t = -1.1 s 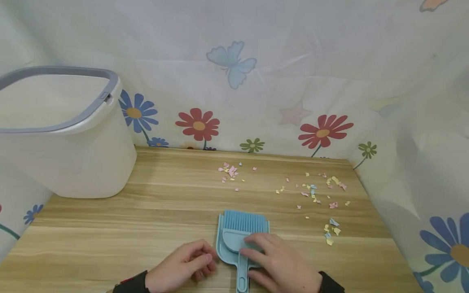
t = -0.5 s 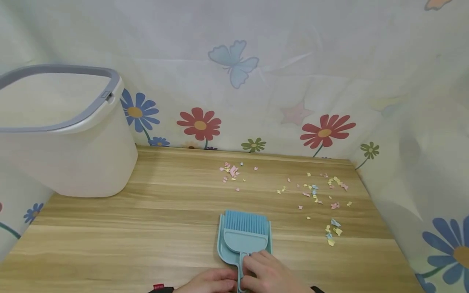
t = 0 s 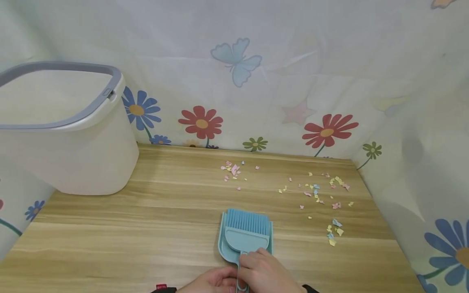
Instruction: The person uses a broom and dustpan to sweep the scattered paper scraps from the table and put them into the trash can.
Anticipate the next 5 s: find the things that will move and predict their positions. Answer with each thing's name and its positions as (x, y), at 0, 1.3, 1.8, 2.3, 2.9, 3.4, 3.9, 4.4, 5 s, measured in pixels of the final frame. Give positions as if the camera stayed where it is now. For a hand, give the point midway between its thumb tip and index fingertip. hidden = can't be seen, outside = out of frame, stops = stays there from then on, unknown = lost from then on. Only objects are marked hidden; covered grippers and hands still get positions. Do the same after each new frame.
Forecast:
light blue dustpan: (245, 241) (245, 243) (235, 245) (239, 233) (235, 227) (217, 222) (207, 220) (203, 218) (211, 219)
light blue hand brush: (247, 235) (244, 234) (240, 229) (250, 207) (259, 203) (252, 184) (238, 179) (248, 202) (266, 192)
left hand: (247, 279) (245, 278) (243, 278) (230, 256) (222, 239) (201, 228) (188, 229) (183, 227) (196, 221)
right hand: (242, 285) (240, 280) (247, 248) (254, 198) (260, 194) (257, 179) (244, 180) (265, 209) (273, 181)

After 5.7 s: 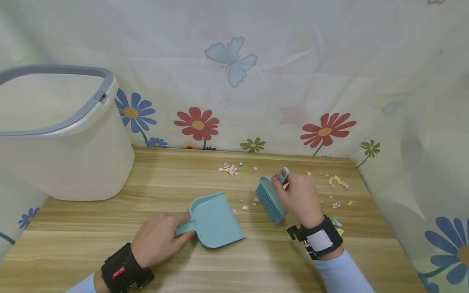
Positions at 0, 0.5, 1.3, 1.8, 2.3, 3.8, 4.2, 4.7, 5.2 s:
light blue hand brush: (273, 197) (250, 205) (242, 214) (251, 205) (252, 202) (287, 173) (283, 176) (246, 191) (242, 199)
right hand: (276, 178) (255, 188) (244, 198) (256, 187) (265, 179) (290, 166) (286, 174) (249, 186) (248, 183)

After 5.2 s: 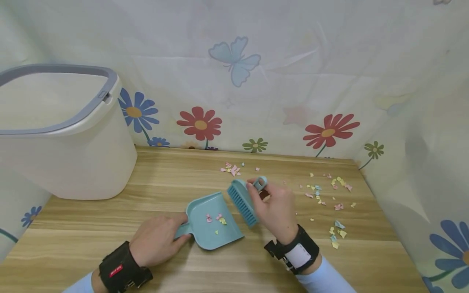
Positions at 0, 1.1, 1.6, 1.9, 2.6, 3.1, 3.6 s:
light blue dustpan: (212, 221) (205, 214) stops
light blue hand brush: (245, 199) (251, 166) (239, 194) (245, 188) (223, 205) (242, 198) (222, 209)
bunch of pastel paper scraps: (234, 173) (234, 173) (224, 190) (226, 196) (211, 216) stops
left hand: (195, 230) (190, 223) stops
right hand: (250, 183) (254, 160) (243, 192) (248, 179) (227, 192) (243, 183) (227, 201)

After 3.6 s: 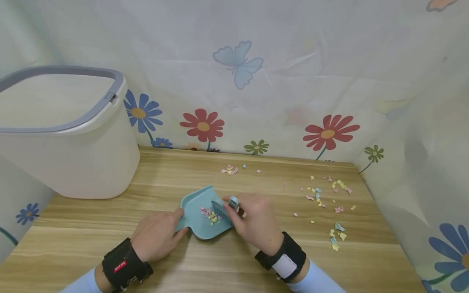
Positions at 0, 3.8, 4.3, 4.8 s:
light blue dustpan: (206, 214) hidden (108, 121) (185, 182)
light blue hand brush: (224, 209) (285, 228) stops
right hand: (229, 201) (293, 207) stops

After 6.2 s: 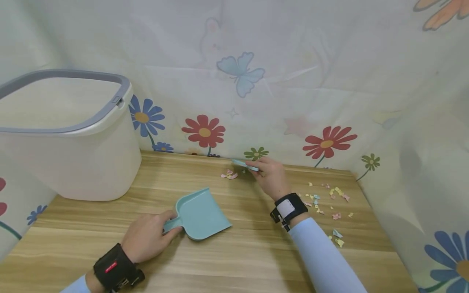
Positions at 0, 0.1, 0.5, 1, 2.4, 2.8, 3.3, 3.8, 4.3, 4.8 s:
light blue hand brush: (244, 164) (243, 168) (237, 177) (245, 197) (241, 193) (261, 195) (256, 200) (242, 207) (240, 202) (234, 196)
bunch of pastel paper scraps: (229, 174) (229, 174) hidden hidden (232, 202) (232, 202) (232, 202) (228, 204) (222, 211) (222, 213)
right hand: (251, 166) (251, 169) (248, 185) (262, 204) (250, 190) (272, 175) (265, 177) (245, 193) (246, 188) (239, 195)

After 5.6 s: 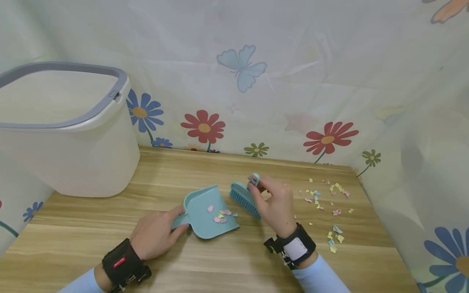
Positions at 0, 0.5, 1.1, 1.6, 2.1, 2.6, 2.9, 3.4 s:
light blue hand brush: (246, 199) (247, 199) (236, 191) (241, 201) (242, 207) (241, 212) (242, 212) (259, 218)
bunch of pastel paper scraps: (222, 216) (225, 221) (223, 220) (219, 219) (219, 218) (212, 223) (212, 222) (208, 217)
right hand: (252, 182) (257, 179) (242, 190) (249, 185) (246, 194) (251, 189) (252, 189) (271, 194)

